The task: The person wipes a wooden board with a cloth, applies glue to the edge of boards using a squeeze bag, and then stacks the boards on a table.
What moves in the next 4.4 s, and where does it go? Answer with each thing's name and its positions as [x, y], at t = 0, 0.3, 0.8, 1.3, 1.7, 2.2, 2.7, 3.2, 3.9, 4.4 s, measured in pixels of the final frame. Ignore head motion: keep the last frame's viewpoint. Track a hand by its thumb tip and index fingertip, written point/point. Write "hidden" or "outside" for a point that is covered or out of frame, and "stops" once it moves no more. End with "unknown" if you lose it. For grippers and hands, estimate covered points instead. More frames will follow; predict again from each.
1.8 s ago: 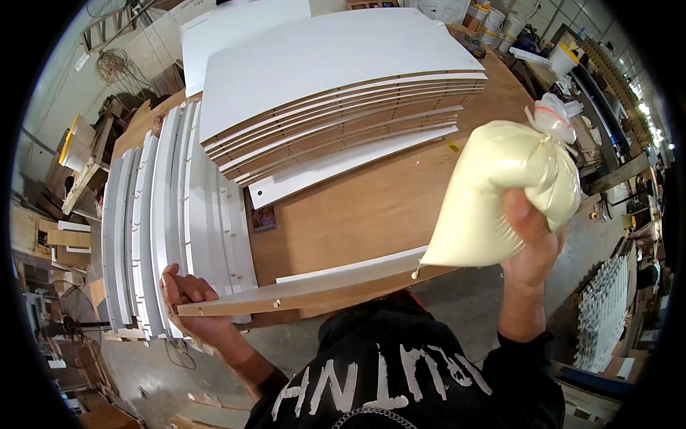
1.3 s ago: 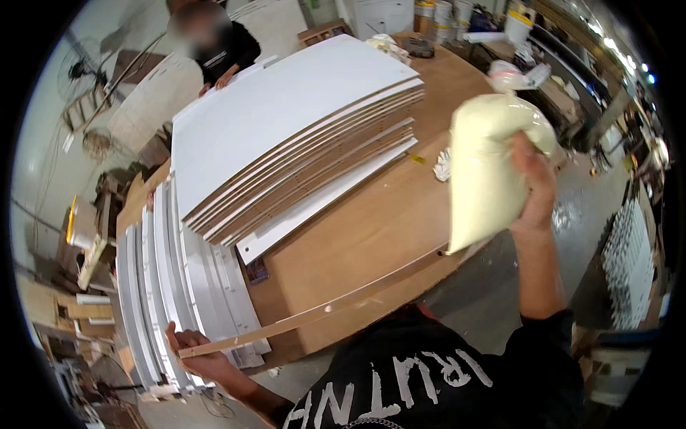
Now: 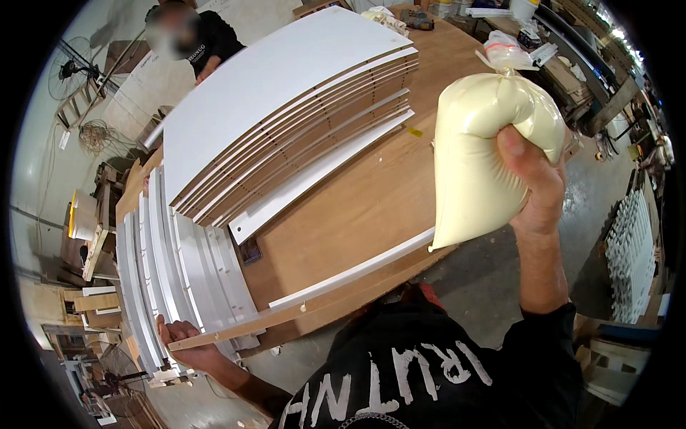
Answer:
white laminated board with drilled edge: [338, 294] [341, 294] [339, 291] [342, 284] [323, 299] [358, 287] [378, 286] [375, 244] [369, 301] [389, 267]
yellow glue squeeze bag: [488, 150] [485, 148] [484, 142] [482, 139] [575, 104] [588, 122] [575, 120] [561, 102] [567, 110] [570, 115]
left hand: [161, 329]/[158, 314] [161, 328]/[158, 313] [161, 324]/[158, 310] [158, 323]/[157, 309] [158, 325]/[162, 310] [161, 306]/[169, 296] [158, 325]/[165, 314] [163, 323]/[158, 310] [180, 330]/[176, 316] [163, 321]/[160, 308]
right hand: [507, 133]/[487, 95] [503, 132]/[482, 99] [496, 131]/[479, 84] [497, 120]/[481, 86] [600, 101]/[563, 52] [629, 128]/[584, 65] [612, 127]/[572, 75] [593, 96]/[550, 67] [591, 110]/[580, 92] [593, 113]/[563, 81]

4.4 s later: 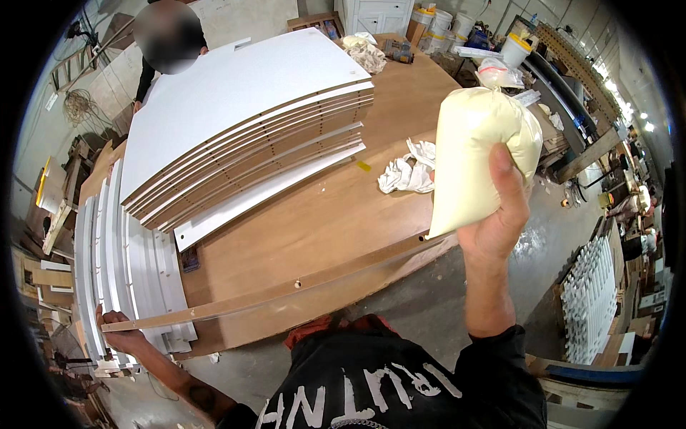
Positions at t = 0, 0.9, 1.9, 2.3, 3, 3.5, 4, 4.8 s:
white laminated board with drilled edge: [305, 290] [303, 288] [298, 285] [296, 284] [321, 279] [308, 278] stops
yellow glue squeeze bag: [477, 152] [465, 154] [468, 158] [467, 156] [514, 149] [517, 151] [519, 149] [525, 151]
right hand: [505, 150]/[480, 113] [476, 153]/[485, 114] [477, 158]/[487, 117] [473, 159]/[493, 120] [541, 138]/[525, 117] [536, 142]/[523, 125] [535, 140]/[528, 125] [537, 144]/[537, 126]

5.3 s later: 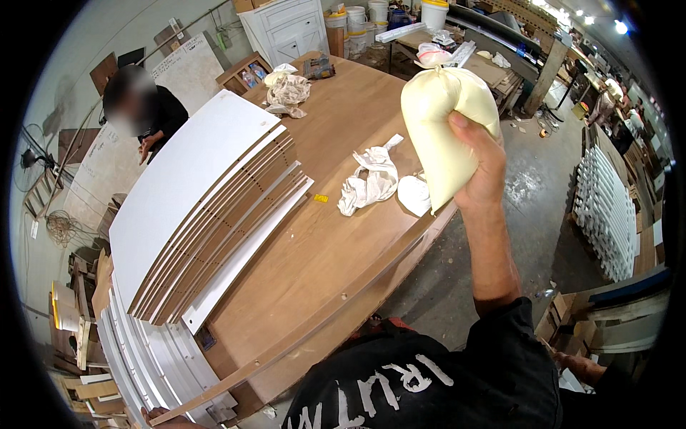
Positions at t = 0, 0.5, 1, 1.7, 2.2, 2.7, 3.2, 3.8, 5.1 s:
white laminated board with drilled edge: [319, 320] [319, 321] [328, 323] [343, 339] [332, 360] [336, 354] [328, 348] [346, 278] [179, 424]
yellow glue squeeze bag: [445, 129] [445, 132] [488, 123] [446, 176] [436, 163] [434, 170] [434, 170] hidden hidden
white glue squeeze bag: [414, 194] [414, 194] [414, 194] [414, 194] [414, 194] [414, 194] [417, 190] [456, 159] [113, 421]
left hand: [148, 419]/[144, 409] [148, 421]/[145, 411] [148, 420]/[145, 409] [145, 420]/[143, 408] outside/[141, 423] [148, 427]/[143, 419] [143, 422]/[142, 414] [145, 370]/[145, 344] [175, 423]/[159, 395]
right hand: [453, 116]/[454, 90] [452, 126]/[460, 93] [508, 118]/[487, 103] [461, 168]/[447, 165] [448, 158]/[435, 156] [444, 166]/[442, 167] [411, 212]/[426, 195] [464, 167]/[449, 161] [124, 417]/[108, 386]

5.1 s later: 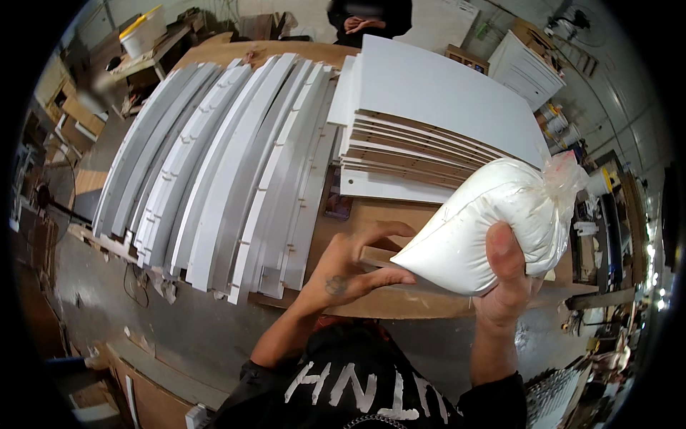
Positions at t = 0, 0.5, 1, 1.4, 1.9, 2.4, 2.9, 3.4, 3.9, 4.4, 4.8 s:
white laminated board with drilled edge: [461, 294] [429, 283] [433, 289] [430, 285] [435, 279] [446, 277] [465, 275] [480, 276] [476, 280] [474, 284] [465, 285]
white glue squeeze bag: [488, 227] [448, 215] [461, 225] [478, 231] [500, 233] [527, 239] [549, 249] [568, 257] [584, 264] [594, 275] [600, 280]
left hand: [412, 285]/[406, 233] [413, 284]/[409, 231] [412, 287]/[407, 237] [413, 289]/[407, 241] [411, 286]/[404, 238] [407, 281]/[399, 236] [402, 276]/[394, 229] [394, 273]/[378, 224] [388, 271]/[366, 220] [381, 270]/[352, 213] [361, 266]/[332, 208]
right hand: [488, 240]/[513, 189] [455, 219]/[496, 171] [477, 226]/[515, 166] [483, 231]/[525, 181] [504, 233]/[537, 191] [534, 242]/[556, 206] [551, 249]/[573, 222] [571, 258]/[588, 232] [590, 263]/[609, 241] [599, 274]/[611, 258] [604, 280]/[613, 267]

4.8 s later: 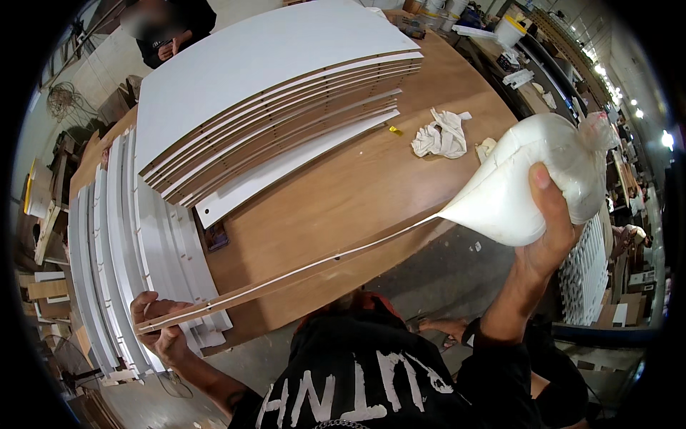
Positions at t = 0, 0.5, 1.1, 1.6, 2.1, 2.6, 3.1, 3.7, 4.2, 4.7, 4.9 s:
white laminated board with drilled edge: [334, 261] [348, 256] [361, 254] [366, 254] [376, 248] hidden hidden [385, 246] [383, 243] [363, 251] [362, 266]
white glue squeeze bag: [525, 181] [548, 173] [563, 159] [571, 153] [580, 151] [585, 146] [588, 143] [591, 140] [593, 135] [504, 148] [478, 158]
left hand: [173, 329]/[146, 289] [168, 329]/[141, 291] [163, 330]/[136, 293] [163, 326]/[132, 292] [147, 325]/[128, 296] unknown
right hand: [542, 168]/[556, 127] [562, 159]/[578, 130] [570, 155]/[586, 137] [582, 149]/[593, 139] [589, 150]/[599, 144] [591, 152]/[600, 145] [592, 150]/[599, 144] [594, 150]/[598, 145] [579, 160]/[569, 152] [488, 171]/[478, 167] [479, 195]/[476, 192]

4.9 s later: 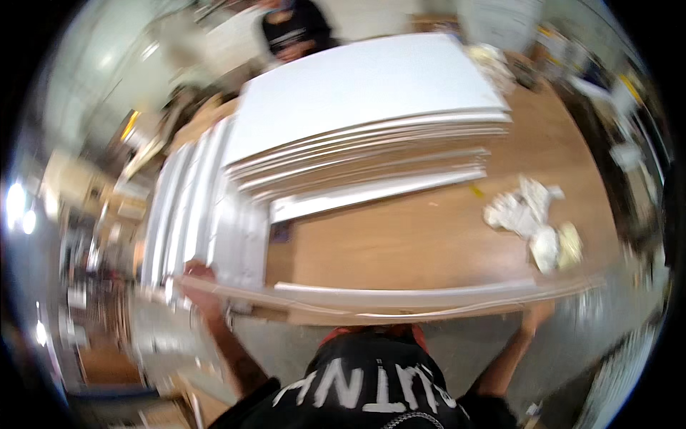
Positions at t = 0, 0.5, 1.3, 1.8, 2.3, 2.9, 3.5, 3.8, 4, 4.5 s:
white laminated board with drilled edge: [391, 305] [365, 303] [384, 299] [391, 295] [392, 294] [393, 293] [395, 291] [395, 292] [395, 295] [392, 298]
left hand: [174, 273]/[196, 261] [223, 275]/[226, 263] [198, 275]/[201, 264] [201, 273]/[202, 264] [203, 269]/[203, 263] [205, 268]/[204, 256] [205, 268]/[207, 257] [204, 271]/[205, 262] [204, 272]/[205, 267] [204, 274]/[205, 270]
right hand: [545, 290]/[544, 286] [518, 378]/[513, 377] [506, 330]/[515, 294] [489, 337]/[490, 299] [473, 346]/[479, 307] [495, 336]/[516, 298] [489, 363]/[496, 335] [488, 352]/[514, 323] [483, 353]/[500, 327] [454, 363]/[460, 336]

